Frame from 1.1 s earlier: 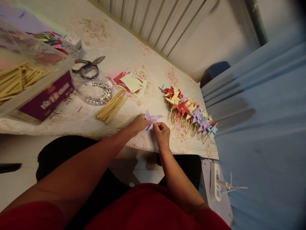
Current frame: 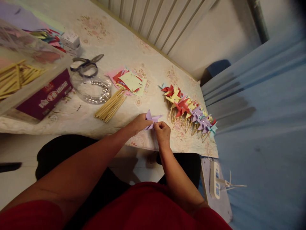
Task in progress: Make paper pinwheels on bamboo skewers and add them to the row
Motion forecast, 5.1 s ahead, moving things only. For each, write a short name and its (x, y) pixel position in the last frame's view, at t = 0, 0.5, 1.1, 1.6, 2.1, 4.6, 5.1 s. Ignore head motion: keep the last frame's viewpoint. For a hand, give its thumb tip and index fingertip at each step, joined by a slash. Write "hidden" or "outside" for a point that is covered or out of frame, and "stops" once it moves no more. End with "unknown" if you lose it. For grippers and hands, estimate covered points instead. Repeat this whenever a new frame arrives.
right hand: (156, 123)/(155, 127) (155, 124)/(155, 127) (155, 123)/(155, 127) (155, 123)/(155, 127) (155, 122)/(157, 127) (93, 95)/(91, 97) (112, 76)/(110, 79)

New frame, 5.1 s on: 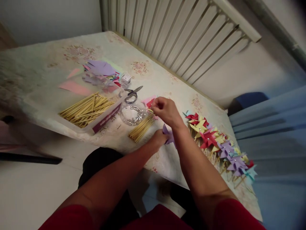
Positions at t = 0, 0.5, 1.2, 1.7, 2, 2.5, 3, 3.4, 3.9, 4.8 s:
right hand: (154, 108)/(151, 109) (174, 157)/(172, 158) (176, 156)/(173, 157) (184, 146)/(183, 147) (177, 139)/(175, 141) (176, 139)/(175, 140) stops

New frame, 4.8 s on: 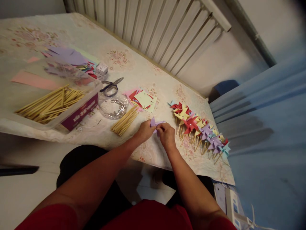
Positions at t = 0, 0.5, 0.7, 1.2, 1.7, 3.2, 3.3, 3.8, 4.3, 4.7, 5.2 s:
purple paper pinwheel: (155, 124) (156, 123) (155, 124) (155, 123) (155, 123) (156, 126) (156, 126) (156, 127) (156, 129) (164, 137) (176, 149)
left hand: (155, 127)/(154, 127) (154, 127)/(154, 127) (154, 127)/(154, 127) (153, 127)/(154, 127) (153, 126)/(153, 126) (154, 129)/(155, 127) (155, 129)/(155, 127) (155, 130)/(156, 127) (158, 131)/(156, 129) (151, 135)/(152, 138) (133, 135)/(134, 135)
right hand: (158, 128)/(157, 131) (158, 127)/(157, 130) (157, 128)/(157, 130) (157, 128)/(157, 130) (157, 128)/(156, 130) (156, 129)/(158, 130) (156, 129)/(158, 130) (157, 130)/(158, 131) (157, 131)/(158, 130) (167, 137)/(169, 140) (178, 148)/(179, 148)

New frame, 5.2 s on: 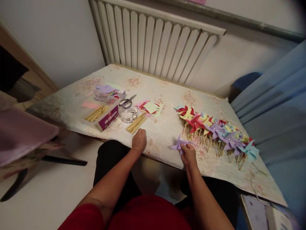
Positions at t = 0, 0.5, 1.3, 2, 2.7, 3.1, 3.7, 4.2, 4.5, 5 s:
bamboo skewer: hidden hidden (149, 123) (149, 124) (148, 128) (149, 131) (158, 146) (155, 147) (154, 147) (160, 147)
left hand: (142, 134)/(144, 135) (141, 132)/(143, 130) (144, 126)/(143, 126) (145, 127)/(144, 128) (143, 129)/(141, 130) (143, 133)/(143, 133) (156, 140)/(156, 140) (156, 138)/(157, 138) (160, 140)/(160, 139) (169, 140)/(165, 140)

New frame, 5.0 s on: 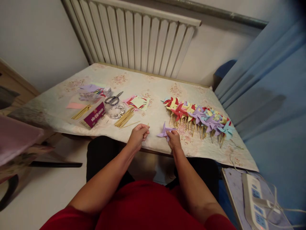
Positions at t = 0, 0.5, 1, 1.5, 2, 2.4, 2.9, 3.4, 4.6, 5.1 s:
bamboo skewer: (143, 135) (144, 139) (144, 140) (144, 141) (144, 142) (144, 142) (144, 142) (144, 142) (145, 144) (144, 141)

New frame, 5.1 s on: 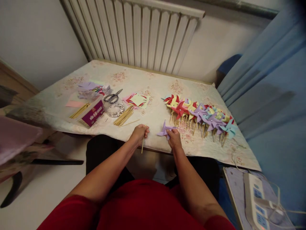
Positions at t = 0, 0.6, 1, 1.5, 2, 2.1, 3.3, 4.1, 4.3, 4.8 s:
bamboo skewer: (143, 140) (148, 129) (148, 129) (148, 129) (141, 126) (140, 125) (138, 123) stops
left hand: (149, 128)/(148, 128) (149, 133)/(149, 135) (151, 133)/(150, 135) (145, 131)/(145, 131) (137, 128)/(138, 128) (137, 128)/(138, 128) (134, 124)/(135, 124) stops

